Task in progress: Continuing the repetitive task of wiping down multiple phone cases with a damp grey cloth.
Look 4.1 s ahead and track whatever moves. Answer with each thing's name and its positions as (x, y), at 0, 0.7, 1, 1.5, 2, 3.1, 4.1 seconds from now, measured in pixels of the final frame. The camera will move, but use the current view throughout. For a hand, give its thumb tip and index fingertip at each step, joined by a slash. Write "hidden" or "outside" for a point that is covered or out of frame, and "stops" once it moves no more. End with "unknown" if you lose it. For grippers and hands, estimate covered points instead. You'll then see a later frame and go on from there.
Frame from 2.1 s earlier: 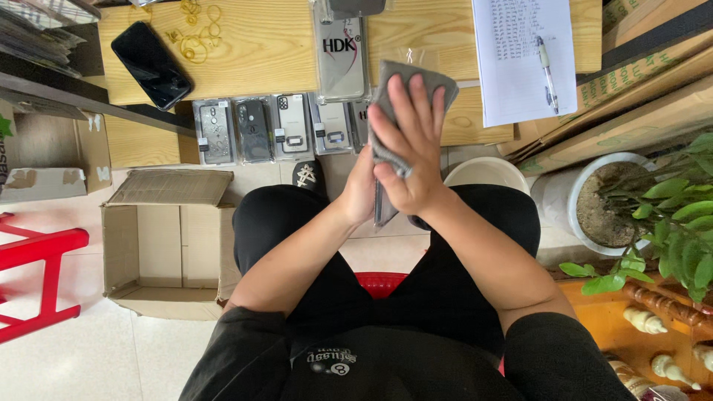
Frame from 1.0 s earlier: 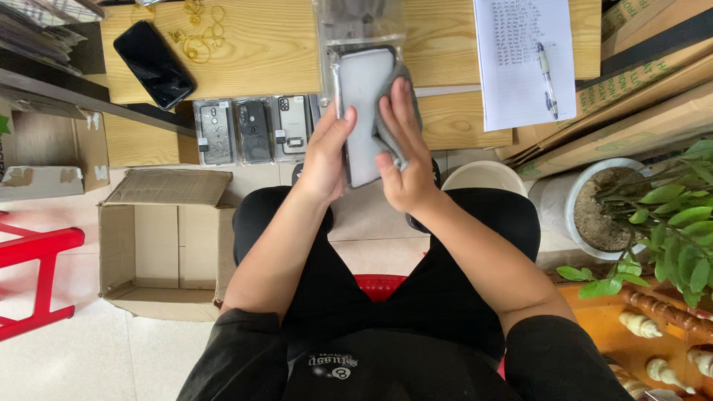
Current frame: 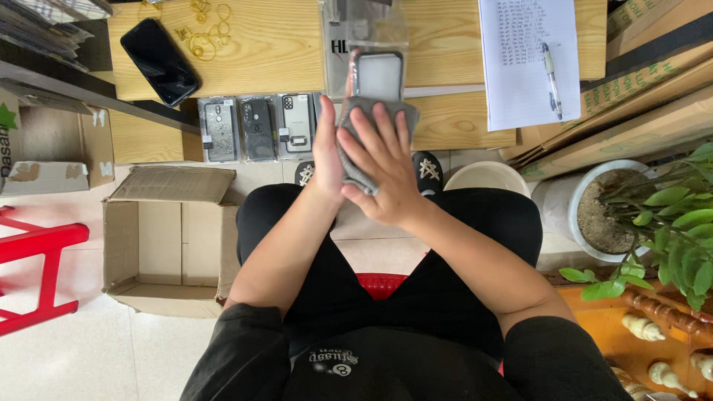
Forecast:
grey cloth: (377, 139) (416, 98) (422, 98) (400, 110) (429, 108) (431, 98) (413, 102)
bagged black phone case with white insert: (377, 95) (390, 150) (379, 131) (369, 156) (372, 132) (375, 146) (380, 153)
left hand: (324, 104)/(383, 90) (403, 140)/(402, 96) (384, 128)/(391, 85) (385, 134)/(398, 109) (375, 130)/(384, 86) (364, 127)/(370, 84) (386, 141)/(394, 98)
right hand: (343, 194)/(339, 138) (431, 117)/(418, 80) (431, 135)/(416, 88) (393, 167)/(373, 112) (462, 73)/(437, 79) (439, 103)/(432, 88) (408, 116)/(409, 74)

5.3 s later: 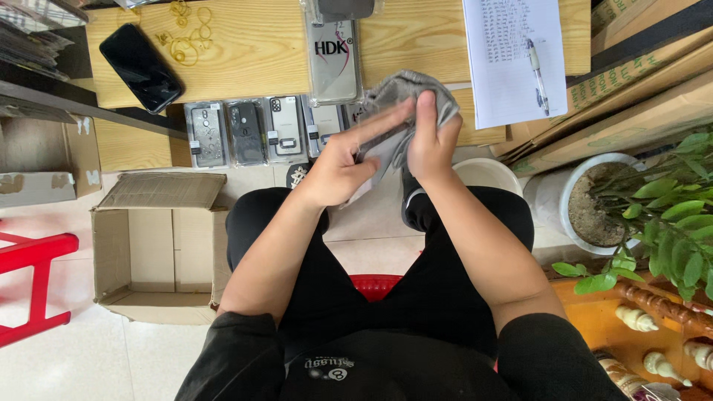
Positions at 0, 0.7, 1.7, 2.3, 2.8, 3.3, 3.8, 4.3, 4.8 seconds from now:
grey cloth: (410, 102) (391, 106) (411, 91) (385, 114) (404, 96) (379, 111) (412, 94) (383, 154) (399, 134)
bagged black phone case with white insert: (377, 162) (373, 179) (381, 168) (381, 169) (382, 170) (370, 180) (378, 184) (332, 142) (327, 99)
left hand: (374, 166)/(405, 116) (386, 163)/(373, 88) (382, 148)/(382, 93) (374, 147)/(379, 90) (375, 165)/(391, 92) (363, 159)/(371, 80) (367, 172)/(397, 102) (314, 97)/(297, 44) (304, 99)/(293, 53)
right hand: (430, 99)/(409, 108) (389, 140)/(387, 88) (429, 97)/(418, 77) (387, 143)/(379, 93) (416, 95)/(412, 92) (378, 149)/(376, 103) (431, 92)/(417, 75) (363, 137)/(374, 152) (417, 119)/(410, 121)

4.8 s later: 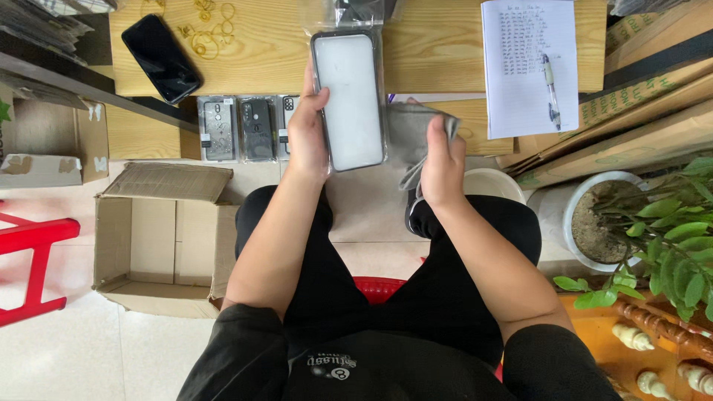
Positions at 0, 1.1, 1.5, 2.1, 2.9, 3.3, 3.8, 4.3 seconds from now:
grey cloth: (417, 139) (444, 116) (481, 83) (493, 75) (478, 81) (472, 87) (469, 90) (465, 91)
bagged black phone case with white insert: (350, 100) (407, 184) (406, 141) (361, 45) (350, 67) stops
left hand: (327, 99)/(318, 53) (420, 155)/(439, 126) (422, 160)/(406, 126) (378, 52)/(342, 36) (387, 152)/(383, 170) (374, 151)/(378, 163) (372, 149)/(366, 160) (368, 161)/(369, 163)
right hand: (436, 126)/(428, 127) (444, 125)/(447, 73) (537, 75)/(502, 50) (549, 64)/(515, 41) (512, 62)/(499, 59) (505, 63)/(495, 62) (498, 67)/(493, 70) (492, 68)/(487, 63)

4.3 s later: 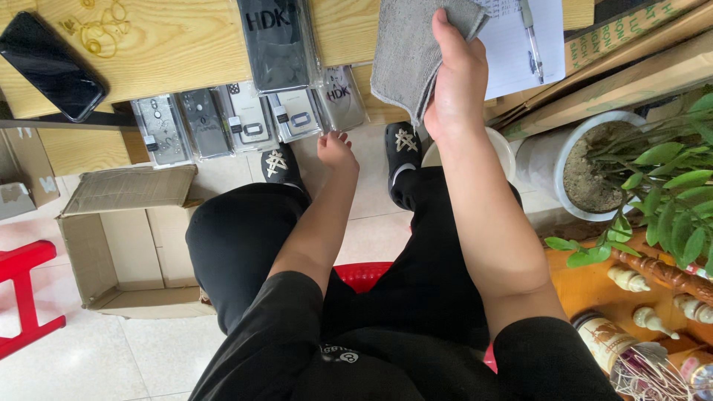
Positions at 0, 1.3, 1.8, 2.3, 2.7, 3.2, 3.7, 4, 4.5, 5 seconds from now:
grey cloth: (414, 53) (404, 56) (407, 47) (438, 19) (417, 32) (320, 90) (289, 157) (370, 111) (323, 96) (284, 156)
bagged clear HDK phone case with handwriting: (342, 98) (333, 104) (359, 117) (357, 92) (338, 80) (311, 24) (230, 54) (242, 79) (316, 16) (160, 65)
left hand: (331, 138)/(332, 140) (317, 133)/(320, 134) (362, 141)/(355, 142) (363, 170)/(371, 130) (346, 153)/(342, 60) (270, 127)/(306, 65) (201, 88)/(204, 35) (255, 127)/(251, 51) (273, 113)/(324, 93) (118, 82)/(144, 17)
right hand: (442, 21)/(438, 11) (429, 21)/(431, 26) (436, 6)/(434, 5) (448, 2)/(452, 12) (385, 105)/(408, 23) (291, 166)/(271, 106) (293, 219)/(259, 187) (425, 110)/(395, 85) (304, 176)/(279, 114) (295, 190)/(267, 156)

